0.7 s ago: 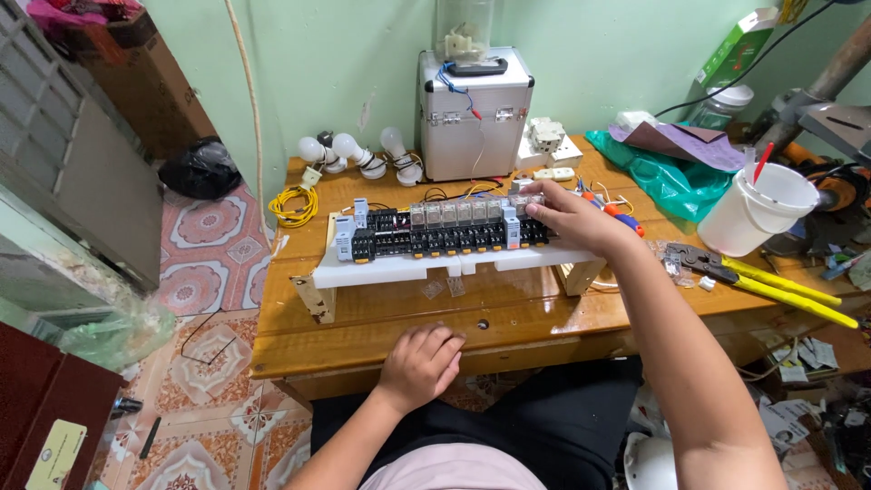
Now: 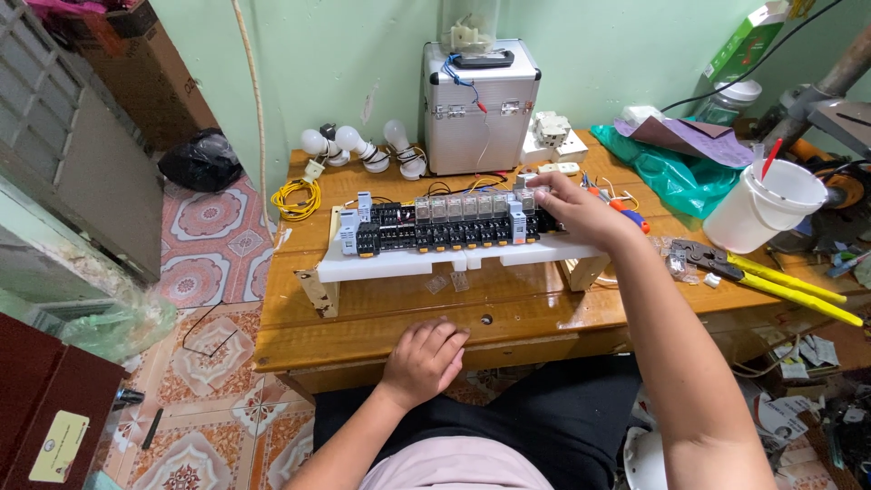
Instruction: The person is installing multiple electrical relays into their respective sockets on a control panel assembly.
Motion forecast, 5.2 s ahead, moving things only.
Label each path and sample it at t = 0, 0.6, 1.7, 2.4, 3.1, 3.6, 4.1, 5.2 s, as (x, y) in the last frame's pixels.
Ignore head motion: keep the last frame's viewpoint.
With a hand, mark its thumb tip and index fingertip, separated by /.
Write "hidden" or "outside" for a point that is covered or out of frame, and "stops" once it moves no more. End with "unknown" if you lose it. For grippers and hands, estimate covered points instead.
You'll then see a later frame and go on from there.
left hand: (461, 351)/(466, 333) (469, 353)/(477, 339) (530, 190)/(543, 190) (499, 323)/(513, 291) (407, 321)/(393, 308) (410, 322)/(394, 291) (411, 320)/(396, 288) unknown
right hand: (537, 195)/(527, 191) (539, 186)/(528, 185) (526, 254)/(532, 207) (513, 313)/(528, 293) (466, 405)/(460, 392) (472, 396)/(464, 392) (504, 391)/(495, 383) (597, 231)/(622, 208)

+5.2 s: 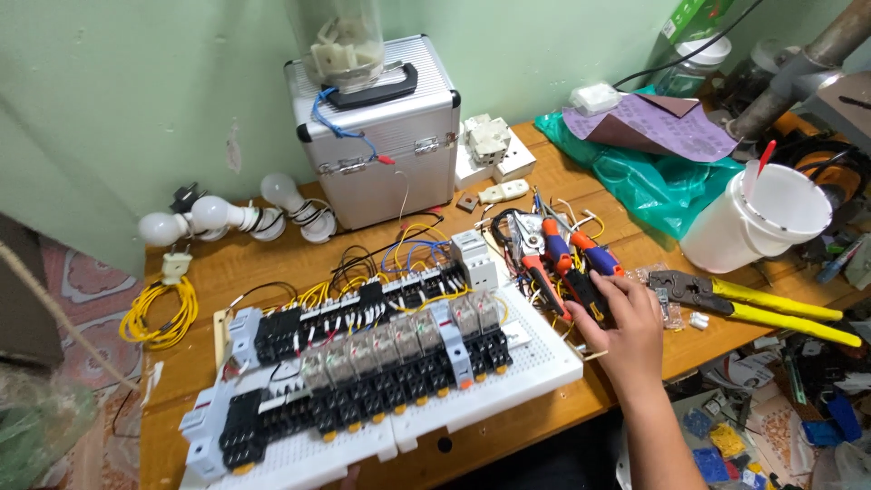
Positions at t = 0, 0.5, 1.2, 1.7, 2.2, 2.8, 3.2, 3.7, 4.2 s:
clear relay with black socket base: (588, 291) (688, 327) (538, 307) (520, 294) (559, 282) (614, 455) (562, 388) (561, 373) (522, 330)
right hand: (571, 306)/(598, 274) (714, 329)/(709, 319) (554, 318)/(527, 303) (527, 301)/(500, 292) (566, 307)/(546, 262) (582, 433)/(597, 271) (523, 289)/(519, 288) (496, 268)/(476, 253) (508, 266)/(480, 248)

